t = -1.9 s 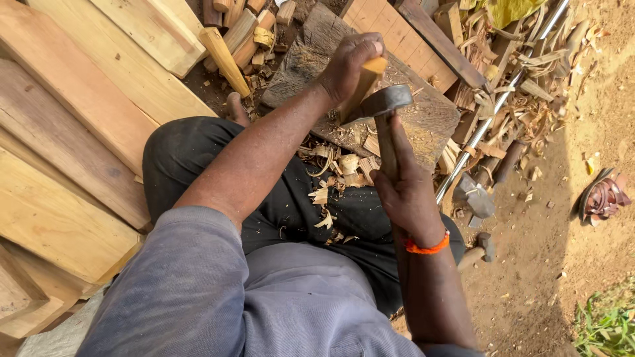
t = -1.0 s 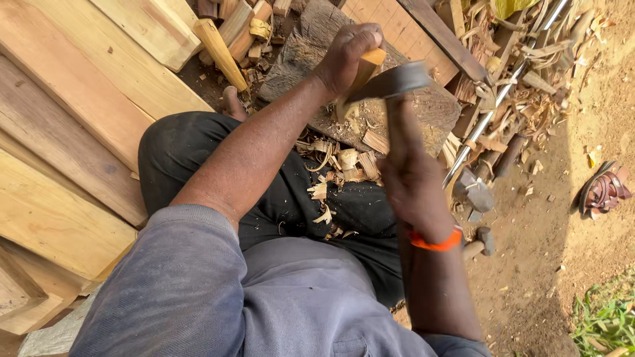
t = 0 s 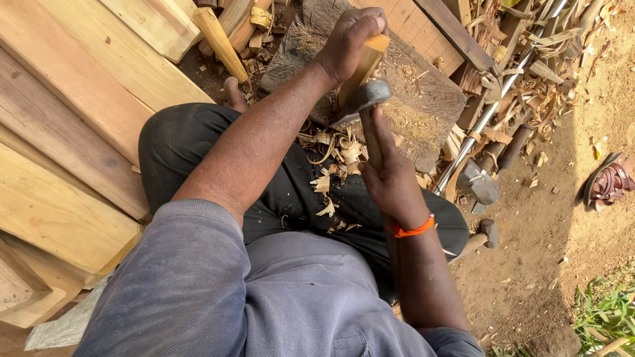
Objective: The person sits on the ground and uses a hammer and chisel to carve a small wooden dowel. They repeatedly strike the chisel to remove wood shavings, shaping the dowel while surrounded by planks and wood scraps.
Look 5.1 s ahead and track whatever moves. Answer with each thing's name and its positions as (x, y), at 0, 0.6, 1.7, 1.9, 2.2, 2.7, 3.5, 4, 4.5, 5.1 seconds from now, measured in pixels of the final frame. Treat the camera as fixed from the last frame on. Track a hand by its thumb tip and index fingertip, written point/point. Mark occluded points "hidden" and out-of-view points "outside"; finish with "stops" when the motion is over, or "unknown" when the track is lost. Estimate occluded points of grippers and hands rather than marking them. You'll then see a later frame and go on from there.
short faceted wooden dowel: (362, 71) (362, 76) (366, 85) (365, 87) (365, 87) (365, 82) (367, 77) (362, 71) (360, 69) (348, 67)
steel-headed adze with wooden handle: (375, 145) (471, 159) (510, 159) (468, 142) (481, 146) (464, 145) (532, 155) (477, 152) (428, 149) (381, 175)
left hand: (374, 20)/(378, 37) (379, 25)/(387, 47) (383, 43)/(387, 65) (385, 39)/(388, 62) (385, 42)/(388, 63) (386, 37)/(387, 61) (381, 30)/(388, 50) (373, 23)/(382, 42) (371, 15)/(379, 34) (367, 8)/(373, 31)
right hand: (366, 163)/(383, 99) (425, 181)/(482, 122) (452, 175)/(566, 115) (427, 161)/(510, 87) (471, 178)/(595, 113) (424, 159)/(513, 89) (472, 188)/(584, 132) (434, 177)/(509, 121) (402, 172)/(450, 120) (392, 134)/(390, 109)

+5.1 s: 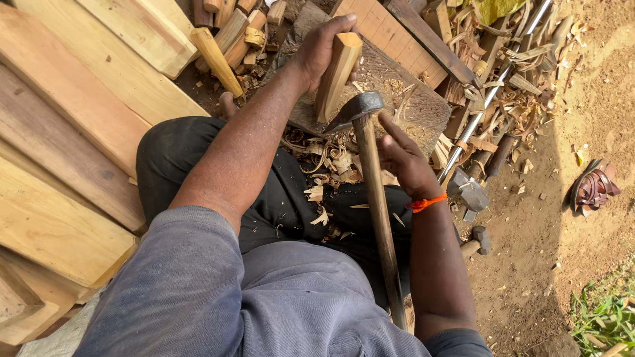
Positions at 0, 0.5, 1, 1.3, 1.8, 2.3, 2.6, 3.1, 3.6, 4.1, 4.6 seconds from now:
short faceted wooden dowel: (337, 76) (340, 71) (352, 71) (348, 84) (343, 89) (399, 25) (370, 63) (357, 94) stops
steel-headed adze with wooden handle: (373, 178) (371, 179) (383, 169) (447, 157) (432, 155) (406, 166) (406, 158) (432, 163) (447, 153) (494, 161) (506, 168)
left hand: (352, 21)/(359, 42) (354, 6)/(364, 40) (362, 10)/(371, 40) (364, 45)/(367, 62) (363, 36)/(354, 59) (369, 69)/(375, 7) (376, 79)/(386, 47) (375, 56)/(375, 74) (376, 59)/(372, 73) (377, 64)/(378, 78) (376, 63)/(375, 78)
right hand: (381, 138)/(379, 115) (371, 176)/(379, 134) (371, 180)/(394, 128) (420, 187)/(470, 135) (410, 167)/(455, 120) (389, 177)/(417, 131) (389, 173)/(422, 126) (410, 188)/(453, 134) (416, 176)/(478, 120) (449, 188)/(547, 141) (455, 199)/(559, 152)

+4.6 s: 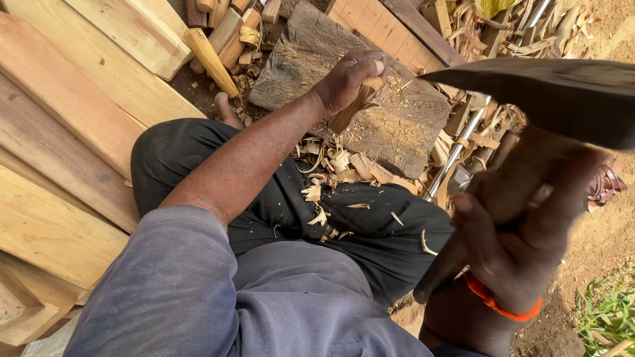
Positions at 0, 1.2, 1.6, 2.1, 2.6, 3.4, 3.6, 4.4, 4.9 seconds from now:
short faceted wooden dowel: (356, 104) (355, 107) (354, 97) (357, 99) (358, 105) (356, 103) (356, 96) (348, 86) (352, 88)
steel-headed adze with wooden handle: (511, 183) (401, 157) (452, 170) (447, 167) (424, 156) (438, 176) (375, 161) (418, 178) (409, 175)
left hand: (377, 72)/(376, 87) (375, 62)/(374, 80) (368, 51)/(371, 70) (373, 58)/(375, 76) (374, 62)/(375, 79) (369, 54)/(372, 71) (371, 51)/(373, 69) (350, 13)/(375, 60) (384, 46)/(377, 47)
right hand: (458, 215)/(566, 168) (383, 178)/(402, 118) (412, 187)/(475, 124) (407, 180)/(469, 117) (393, 175)/(435, 105) (403, 197)/(432, 146) (369, 180)/(385, 123) (402, 183)/(435, 137) (393, 186)/(423, 140)

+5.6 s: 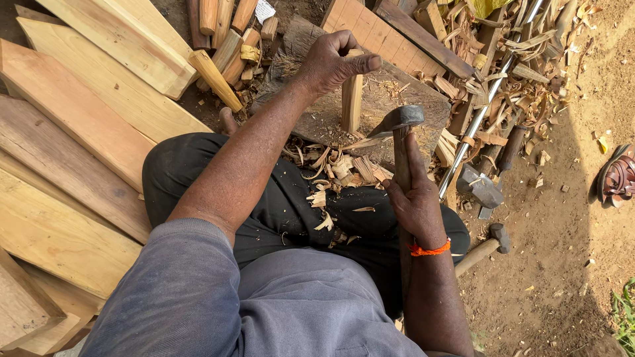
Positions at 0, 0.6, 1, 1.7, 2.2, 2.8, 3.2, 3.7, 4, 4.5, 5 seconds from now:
short faceted wooden dowel: (352, 92) (338, 104) (338, 111) (342, 107) (339, 98) (339, 96) (338, 103) (336, 100) (342, 93) (336, 91) (343, 98)
steel-headed adze with wooden handle: (402, 171) (409, 141) (391, 158) (454, 158) (440, 155) (382, 165) (404, 151) (403, 145) (434, 143) (413, 142) (415, 156)
left hand: (375, 66)/(354, 60) (366, 63)/(361, 76) (370, 71)/(359, 79) (366, 71)/(361, 81) (356, 56)/(355, 71) (355, 42)/(360, 68) (354, 60)/(353, 73) (354, 56)/(355, 70) (360, 55)/(360, 68) (353, 51)/(355, 66) (360, 56)/(358, 70)
right hand: (386, 183)/(413, 136) (395, 164)/(426, 96) (378, 172)/(409, 106) (425, 184)/(500, 123) (412, 189)/(471, 131) (374, 182)/(393, 125) (383, 167)/(417, 99) (379, 166)/(411, 100) (403, 178)/(454, 116) (395, 175)/(432, 119) (399, 185)/(433, 131)

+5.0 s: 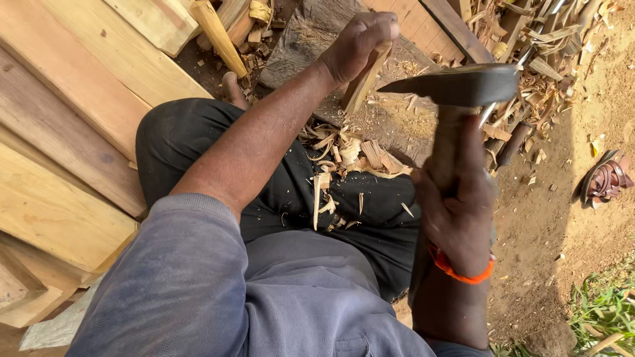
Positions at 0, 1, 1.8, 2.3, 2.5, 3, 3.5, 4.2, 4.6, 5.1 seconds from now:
short faceted wooden dowel: (366, 77) (368, 81) (377, 75) (377, 72) (374, 75) (374, 64) (373, 66) (366, 82) (366, 84) (359, 76)
steel-headed adze with wooden handle: (446, 154) (451, 152) (413, 166) (410, 165) (412, 168) (409, 167) (408, 167) (439, 135) (436, 135) (400, 129)
left hand: (393, 32)/(387, 47) (392, 38)/(382, 52) (403, 27)/(394, 35) (405, 19)/(408, 34) outside/(408, 31) (404, 6)/(398, 32) (400, 7)/(395, 38) (403, 44)/(395, 51) (400, 46)/(393, 52) (395, 38)/(387, 47)
right hand: (421, 182)/(473, 130) (414, 177)/(456, 121) (395, 178)/(430, 132) (391, 180)/(425, 133) (393, 179)/(428, 133) (389, 179)/(422, 132) (388, 180)/(419, 133) (418, 153)/(473, 81) (409, 155)/(457, 81) (383, 141)/(412, 63)

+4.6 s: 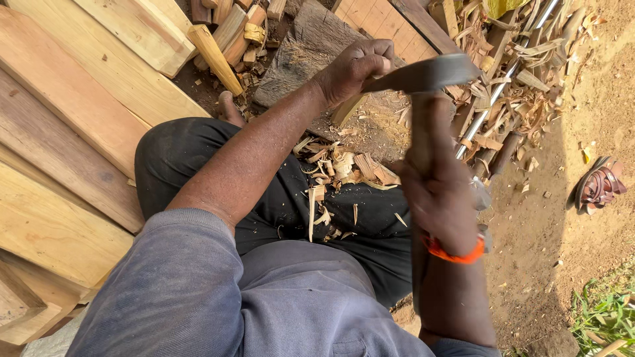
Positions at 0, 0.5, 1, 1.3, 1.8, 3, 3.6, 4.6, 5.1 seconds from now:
steel-headed adze with wooden handle: (422, 147) (386, 143) (379, 147) (469, 162) (462, 169) (375, 160) (393, 174) (454, 146) (486, 151)
left hand: (384, 65)/(378, 71) (379, 57)/(373, 66) (380, 55)/(372, 64) (377, 54)/(369, 62) (376, 55)/(368, 66) (375, 42)/(363, 50) (388, 41)/(378, 57) (378, 52)/(370, 69) (378, 61)/(367, 73)
right hand: (398, 167)/(436, 96) (372, 155)/(393, 82) (366, 161)/(385, 92) (420, 180)/(503, 117) (417, 195)/(491, 133) (365, 175)/(380, 114) (382, 188)/(409, 143) (421, 175)/(490, 108) (440, 185)/(529, 120)

